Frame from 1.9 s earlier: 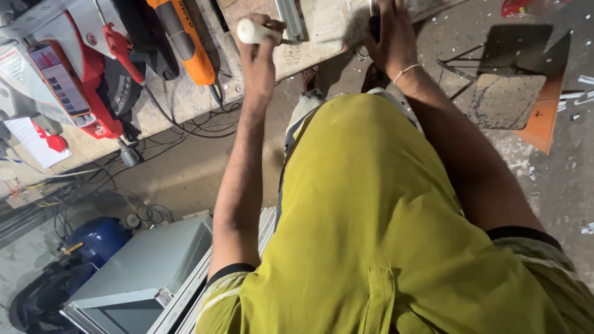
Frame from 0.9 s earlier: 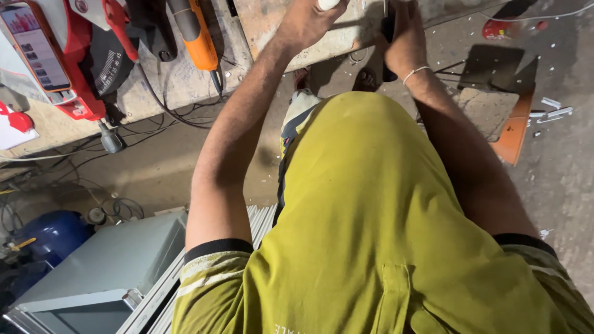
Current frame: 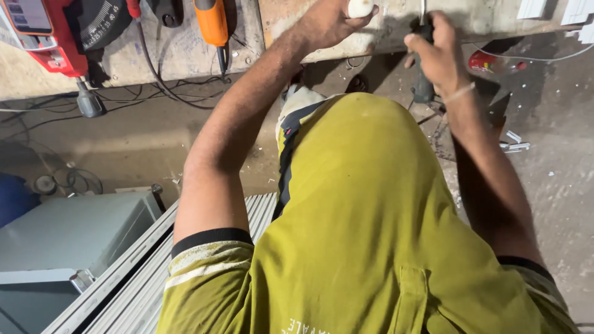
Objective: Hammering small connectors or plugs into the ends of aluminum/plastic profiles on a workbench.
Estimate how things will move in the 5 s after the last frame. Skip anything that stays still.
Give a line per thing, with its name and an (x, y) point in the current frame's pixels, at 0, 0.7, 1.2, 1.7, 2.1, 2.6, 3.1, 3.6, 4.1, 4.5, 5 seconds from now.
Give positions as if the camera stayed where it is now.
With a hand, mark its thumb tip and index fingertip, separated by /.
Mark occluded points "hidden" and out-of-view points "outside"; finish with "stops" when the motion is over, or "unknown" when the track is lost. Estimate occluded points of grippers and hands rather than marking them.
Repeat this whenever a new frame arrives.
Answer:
white-handled chisel: (359, 8) (338, 8) outside outside (359, 1) (362, 5) (357, 32) (361, 9) (392, 63) (379, 16) (318, 32)
red-faced mallet with black grip: (424, 28) (458, 49) (472, 41) (421, 24) (420, 7) stops
left hand: (373, 16)/(366, 16) (361, 11)/(347, 14) outside (347, 3)/outside (368, 15)/outside (373, 22)/(363, 1) (375, 11)/outside (388, 9)/outside (411, 14)/outside outside (341, 22)/(333, 14)
right hand: (411, 37)/(416, 28) (423, 66)/(437, 58) (423, 62)/(436, 62) (395, 40)/(417, 19) (381, 33)/(389, 16) (382, 39)/(380, 40) (417, 40)/(403, 39) (411, 41)/(397, 49) (446, 46)/(426, 39) (431, 22)/(431, 16) (532, 4)/outside

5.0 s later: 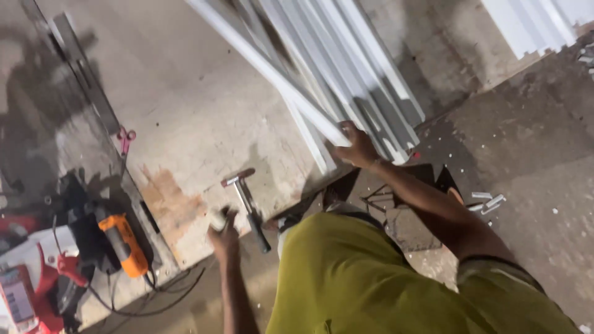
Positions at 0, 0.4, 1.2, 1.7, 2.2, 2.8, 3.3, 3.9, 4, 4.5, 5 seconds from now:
white-handled chisel: (221, 225) (228, 245) (214, 248) (224, 240) (234, 233) (201, 236) (237, 242) (232, 303) (231, 294) (218, 288) (198, 263)
red-faced mallet with black grip: (248, 206) (248, 206) (248, 206) (248, 206) (212, 219) (172, 235) stops
long white profile: (265, 67) (437, 17) (481, 5) hidden hidden hidden hidden hidden hidden hidden hidden
long white profile: (290, 97) (290, 97) (290, 97) (290, 97) (208, 161) (182, 186) (93, 258) (93, 258) (93, 258) (93, 258) (193, 200)
left hand: (232, 213)/(228, 209) (232, 225)/(229, 223) (225, 232)/(222, 232) (234, 232)/(225, 236) (241, 228)/(227, 228) (210, 238)/(194, 234) (244, 234)/(242, 222) (239, 303)/(232, 304) (236, 294)/(229, 294) (224, 283)/(219, 291) (207, 252)/(190, 256)
right hand: (338, 151)/(340, 125) (446, 92)/(464, 61) (453, 53)/(479, 34) (310, 187)/(303, 162) (266, 210)/(255, 198) (285, 182)/(282, 178) (238, 178)/(229, 169) (331, 229)/(323, 223) (315, 228)/(308, 220) (263, 179)/(263, 172) (240, 191)/(244, 179)

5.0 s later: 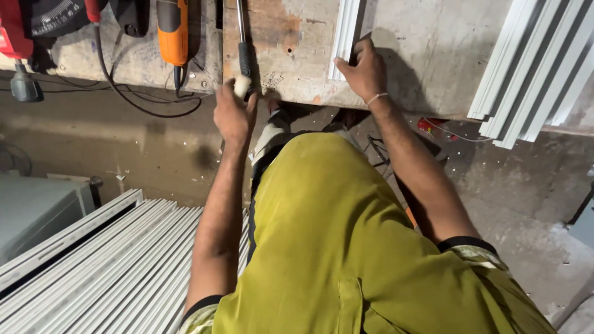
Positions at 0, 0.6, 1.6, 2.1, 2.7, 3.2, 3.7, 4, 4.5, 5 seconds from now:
white-handled chisel: (237, 100) (310, 47) (325, 45) (336, 43) (340, 51) (323, 54) (330, 61) (328, 60) (333, 69) (278, 54)
red-faced mallet with black grip: (243, 39) (416, 59) (388, 111) (388, 111) (388, 112) (390, 110) (380, 107) (413, 117) (401, 98) (395, 58)
long white profile: (346, 37) (334, 39) stops
left hand: (255, 97)/(233, 84) (325, 67)/(324, 59) (334, 64)/(332, 42) (340, 63)/(340, 43) (341, 69)/(347, 49) (331, 68)/(334, 56) (332, 76)/(335, 59) (330, 76)/(331, 61) (338, 84)/(341, 68) (296, 65)/(292, 50)
right hand: (339, 62)/(356, 55) (392, 59)/(392, 64) (373, 119)/(374, 119) (373, 119)/(374, 121) (374, 118)/(375, 121) (376, 116)/(378, 116) (373, 126)/(387, 96) (381, 127)/(395, 92) (388, 118)/(406, 86) (376, 62)/(390, 48)

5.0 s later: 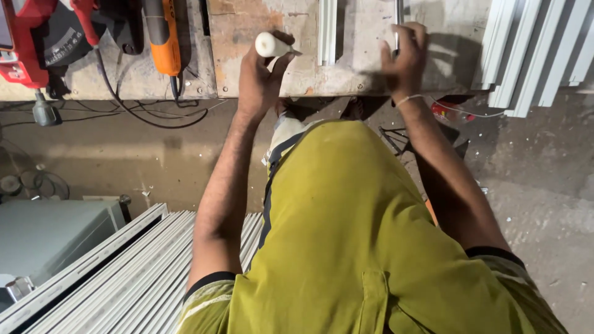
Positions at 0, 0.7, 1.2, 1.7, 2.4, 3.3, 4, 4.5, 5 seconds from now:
white-handled chisel: (276, 47) (309, 57) (322, 56) (324, 59) (321, 60) (325, 67) (306, 43) (328, 56) (330, 56)
red-faced mallet with black grip: (399, 32) (398, 47) (398, 47) (400, 45) (362, 64) (352, 65) stops
long white profile: (327, 30) (332, 37) (337, 37) (325, 26) stops
left hand: (294, 56)/(289, 41) (323, 69)/(320, 53) (333, 70)/(331, 55) (334, 74)/(333, 60) (328, 73)/(325, 53) (329, 78)/(325, 62) (321, 59)/(321, 44) (336, 71)/(331, 53) (337, 72)/(332, 50)
right hand: (380, 41)/(393, 24) (331, 61)/(338, 62) (330, 61)/(341, 61) (389, 41)/(407, 24) (384, 91)/(371, 61) (362, 80)/(346, 55) (366, 79)/(351, 50) (368, 84)/(351, 53) (363, 86)/(350, 54)

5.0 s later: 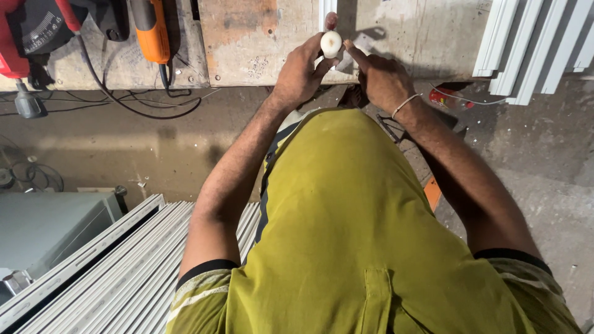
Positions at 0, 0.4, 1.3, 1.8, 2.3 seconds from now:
white-handled chisel: (331, 45) (337, 50) (338, 52) (337, 53) (309, 16)
red-faced mallet with black grip: (356, 55) (374, 55) (408, 82) (355, 53) (361, 81)
long white profile: (328, 14) (328, 14) (328, 14) (328, 14) (347, 11)
left hand: (338, 62)/(334, 38) (339, 64)/(336, 40) (341, 67)/(337, 44) (341, 69)/(338, 47) (331, 24)/outside
right hand: (365, 75)/(352, 42) (378, 70)/(376, 36) (399, 94)/(396, 68) (361, 68)/(352, 42) (364, 98)/(365, 72)

